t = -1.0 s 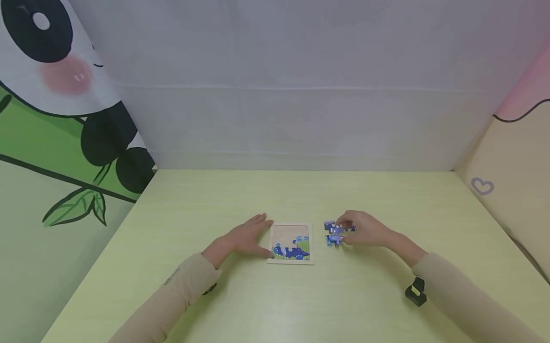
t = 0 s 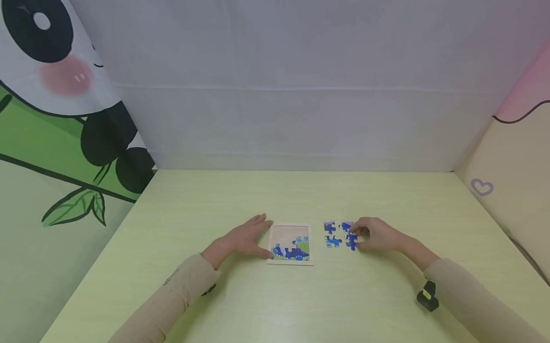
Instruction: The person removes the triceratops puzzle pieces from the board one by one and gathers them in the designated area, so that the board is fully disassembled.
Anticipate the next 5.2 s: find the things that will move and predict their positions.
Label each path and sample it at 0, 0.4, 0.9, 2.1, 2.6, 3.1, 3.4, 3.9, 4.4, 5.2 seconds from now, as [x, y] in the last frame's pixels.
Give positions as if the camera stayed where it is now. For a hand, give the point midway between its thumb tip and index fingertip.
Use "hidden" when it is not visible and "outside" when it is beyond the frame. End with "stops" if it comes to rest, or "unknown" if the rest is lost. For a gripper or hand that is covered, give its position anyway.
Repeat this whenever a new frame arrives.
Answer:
green and light blue puzzle piece: [302, 243] [302, 243] [302, 243] [302, 243] [301, 242] [301, 243] [302, 240] [315, 237] [346, 235] [371, 242]
right hand: [346, 239] [346, 239] [337, 235] [293, 244] [293, 243] [293, 243] [294, 242] [305, 238] [336, 234] [365, 242]

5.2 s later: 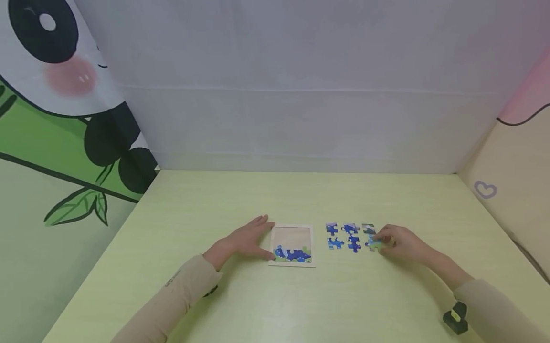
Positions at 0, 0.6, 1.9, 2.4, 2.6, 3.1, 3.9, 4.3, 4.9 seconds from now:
right hand: [367, 244] [367, 245] [332, 238] [290, 243] [280, 245] [273, 252] [274, 252] [274, 248] [275, 245]

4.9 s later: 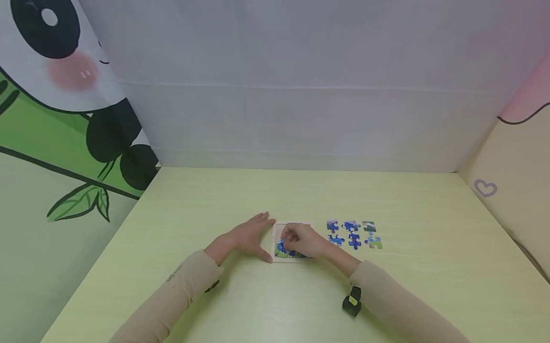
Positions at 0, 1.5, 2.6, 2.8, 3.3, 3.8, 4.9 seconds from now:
blue puzzle corner piece with green grass edge: [282, 249] [340, 247] [339, 256] stops
right hand: [276, 242] [333, 241] [331, 249] [329, 246] [300, 244] [287, 250] [287, 249]

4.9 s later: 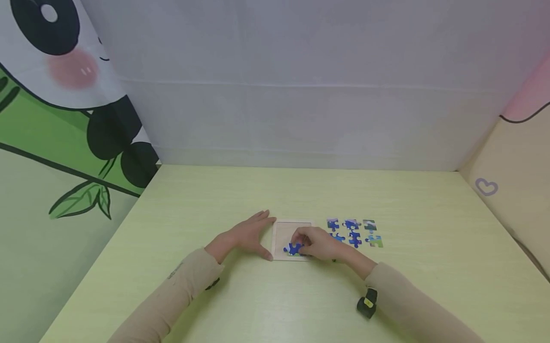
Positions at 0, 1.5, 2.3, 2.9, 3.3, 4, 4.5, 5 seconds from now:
dark blue puzzle edge piece: [293, 249] [327, 242] [357, 253] [359, 255] stops
right hand: [288, 247] [323, 239] [353, 250] [353, 252] [353, 252] [353, 252] [343, 244] [307, 245]

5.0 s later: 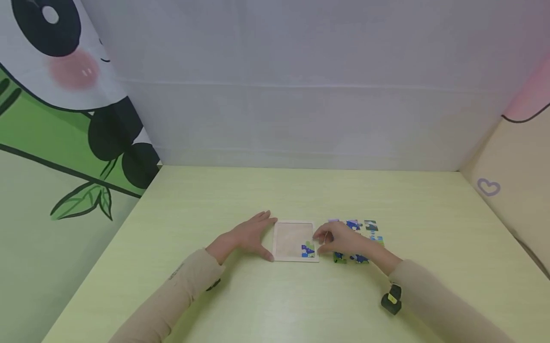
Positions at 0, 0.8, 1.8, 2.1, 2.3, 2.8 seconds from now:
blue and green puzzle corner piece: [308, 250] [308, 250] [312, 249] [329, 245] [342, 245] [377, 252]
right hand: [307, 246] [301, 249] [305, 243] [322, 238] [335, 239] [369, 245]

